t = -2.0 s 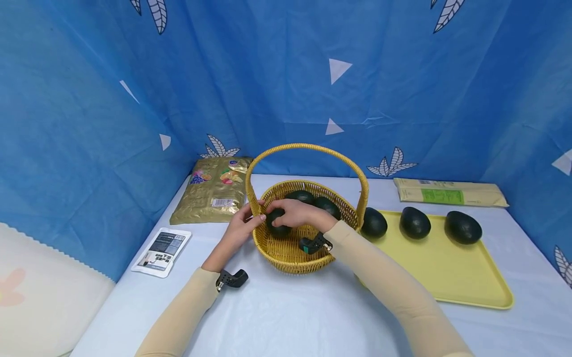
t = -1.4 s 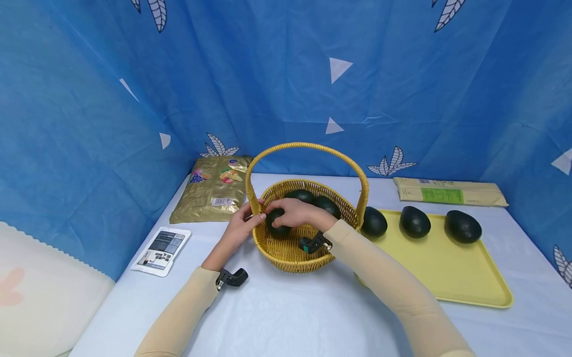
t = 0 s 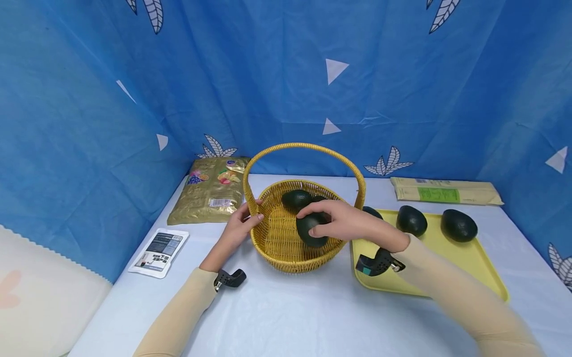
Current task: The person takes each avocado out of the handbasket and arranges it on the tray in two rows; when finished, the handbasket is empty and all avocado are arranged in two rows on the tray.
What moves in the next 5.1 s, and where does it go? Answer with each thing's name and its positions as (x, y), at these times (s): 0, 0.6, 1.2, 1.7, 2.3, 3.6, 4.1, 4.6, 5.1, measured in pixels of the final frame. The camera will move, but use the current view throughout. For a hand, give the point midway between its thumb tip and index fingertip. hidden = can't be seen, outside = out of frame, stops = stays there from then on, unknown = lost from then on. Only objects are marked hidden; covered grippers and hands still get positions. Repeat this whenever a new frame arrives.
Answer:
dark green avocado: (312, 229) (356, 243) (383, 258) (381, 262) (378, 264) stops
right hand: (304, 227) (352, 243) (381, 252) (377, 256) (374, 257) (376, 255) (378, 253) (376, 254) (387, 247)

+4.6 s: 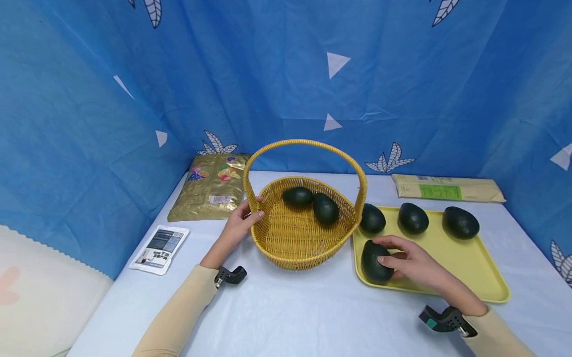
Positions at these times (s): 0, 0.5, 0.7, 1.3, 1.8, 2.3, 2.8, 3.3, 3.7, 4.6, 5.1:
dark green avocado: (325, 208) (325, 208) (325, 208) (325, 208) (324, 209) (322, 208) (319, 212) (319, 216) (322, 219) (368, 232) (409, 241)
right hand: (377, 252) (388, 245) (391, 237) (348, 224) (312, 211) (310, 209) (312, 214) (308, 218) (310, 218) (363, 231) (407, 235)

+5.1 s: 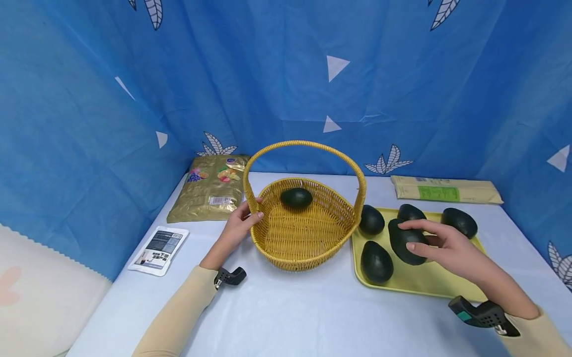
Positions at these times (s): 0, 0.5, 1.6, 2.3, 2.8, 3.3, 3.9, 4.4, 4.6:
dark green avocado: (408, 242) (423, 257) (430, 266) (427, 267) (423, 267) (428, 265) (424, 263) stops
right hand: (405, 236) (419, 253) (422, 258) (421, 256) (419, 258) (425, 255) (432, 250) (420, 232) (394, 228)

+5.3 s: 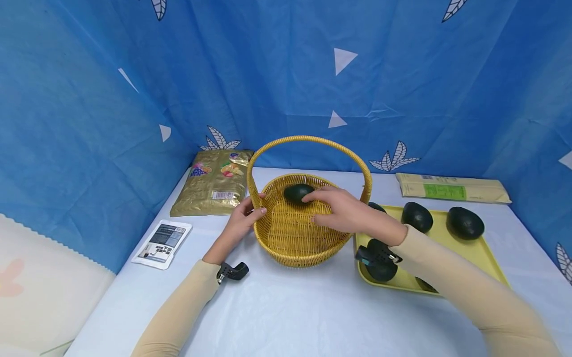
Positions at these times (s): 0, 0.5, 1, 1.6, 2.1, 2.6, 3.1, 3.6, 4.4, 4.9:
dark green avocado: (299, 194) (298, 193) (297, 195) (300, 203) (301, 202) (302, 202) (303, 203) (308, 211) (350, 221) (396, 236)
right hand: (307, 211) (292, 198) (295, 199) (291, 203) (290, 202) (289, 203) (291, 203) (297, 213) (344, 226) (391, 235)

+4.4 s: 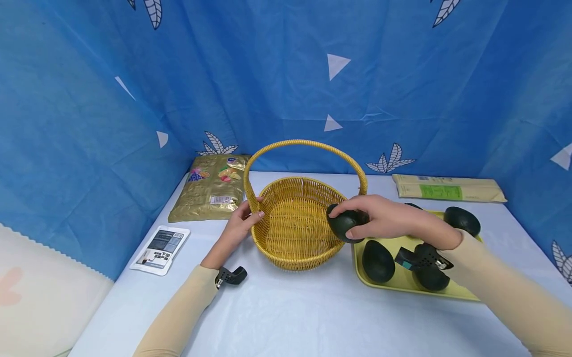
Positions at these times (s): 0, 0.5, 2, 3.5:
dark green avocado: (346, 223) (392, 237) (484, 270) hidden
right hand: (340, 228) (387, 236) (479, 265) unknown

